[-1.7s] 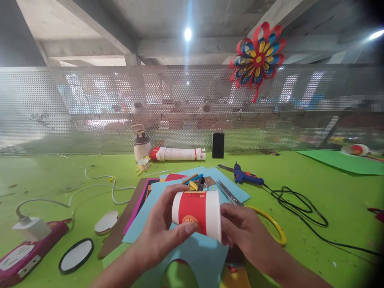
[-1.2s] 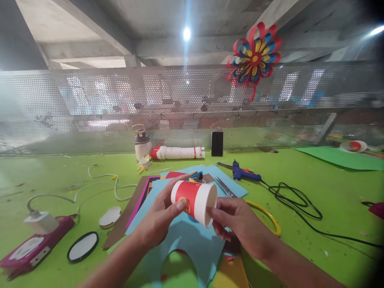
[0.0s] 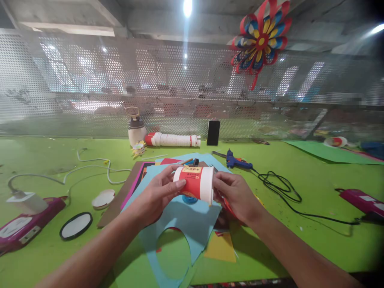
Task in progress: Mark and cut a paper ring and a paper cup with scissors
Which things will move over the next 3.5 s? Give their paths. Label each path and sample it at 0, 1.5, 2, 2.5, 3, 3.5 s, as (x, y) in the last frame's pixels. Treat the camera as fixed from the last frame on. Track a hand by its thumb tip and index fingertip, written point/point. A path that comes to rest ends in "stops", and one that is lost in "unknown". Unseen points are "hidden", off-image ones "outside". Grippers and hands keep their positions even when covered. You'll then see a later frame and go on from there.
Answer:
red and white paper cup: (194, 183) (175, 175) (173, 172) (158, 159) (147, 157) (155, 158)
scissors with red and yellow handles: hidden (229, 189) (234, 186) (260, 170) (199, 210) (205, 201)
left hand: (186, 181)/(192, 166) (169, 163)/(180, 156) (166, 161)/(179, 162) (146, 147)/(162, 151) (134, 146)/(151, 146) (149, 155)/(159, 154)
right hand: (207, 177)/(211, 189) (233, 197)/(231, 189) (231, 188)/(232, 184) (244, 177)/(246, 170) (196, 222)/(193, 220) (203, 200)/(191, 206)

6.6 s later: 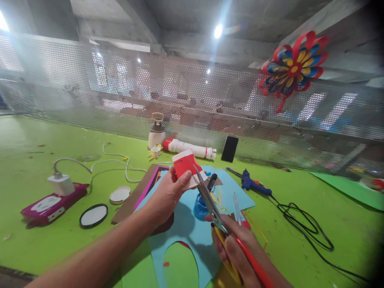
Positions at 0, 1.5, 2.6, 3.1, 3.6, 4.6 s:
red and white paper cup: (188, 169) (190, 172) (190, 172) (190, 173) (193, 176) (190, 182)
left hand: (192, 170)/(197, 166) (195, 171)/(197, 170) (197, 174)/(198, 169) (183, 161)/(193, 163) (186, 164)/(194, 164) (184, 178)/(189, 170)
right hand: (222, 238)/(204, 220) (218, 229)/(204, 228) (219, 227)/(205, 229) (212, 230)/(203, 229) (217, 228)/(206, 229) (219, 247)/(212, 240)

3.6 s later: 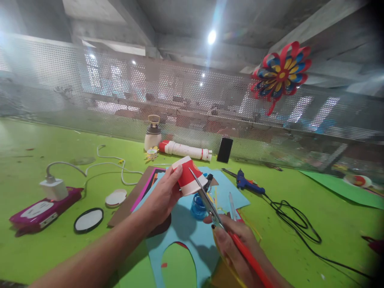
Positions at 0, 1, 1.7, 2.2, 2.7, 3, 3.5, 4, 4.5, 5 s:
red and white paper cup: (189, 176) (186, 182) (175, 163) (184, 167) (191, 174) (192, 175) (192, 174) (195, 170) stops
scissors with red and yellow handles: (220, 226) (224, 230) (234, 214) (223, 217) stops
left hand: (183, 165)/(190, 165) (181, 179)/(186, 170) (175, 166)/(171, 153) (186, 174)/(177, 162) (191, 184)/(186, 166) (191, 186)/(187, 170) (195, 185)/(186, 166) (194, 179)/(189, 161) stops
right hand: (213, 226)/(203, 228) (215, 243)/(208, 238) (228, 217)/(217, 212) (212, 220)/(209, 219) (211, 222)/(216, 200) (213, 221)/(218, 198) (217, 219)/(217, 199) (233, 218)/(219, 198) stops

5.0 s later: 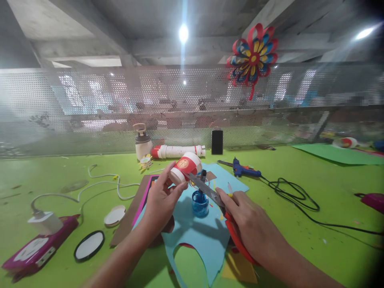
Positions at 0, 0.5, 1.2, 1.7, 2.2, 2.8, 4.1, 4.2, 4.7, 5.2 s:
left hand: (186, 181)/(176, 163) (187, 181)/(178, 162) (187, 184)/(180, 166) (187, 182)/(180, 165) (184, 180)/(182, 166) (187, 183)/(183, 168) (187, 180)/(184, 167) (183, 177)/(184, 167) (184, 177)/(187, 175) (184, 177)/(186, 173)
right hand: (231, 211)/(217, 191) (231, 210)/(215, 194) (225, 215)/(209, 203) (228, 219)/(210, 205) (219, 213)/(205, 202) (223, 216)/(208, 208) (223, 220)/(206, 211) (222, 220)/(209, 217) (220, 216)/(210, 212) (222, 219)/(209, 210)

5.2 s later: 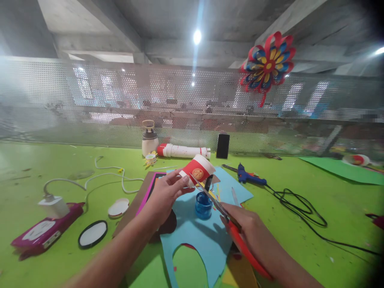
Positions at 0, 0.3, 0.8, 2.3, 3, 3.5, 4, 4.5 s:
right hand: (226, 223)/(213, 212) (221, 220)/(208, 209) (225, 222)/(210, 211) (222, 222)/(211, 212) (221, 221)/(215, 226) (222, 222)/(213, 219) stops

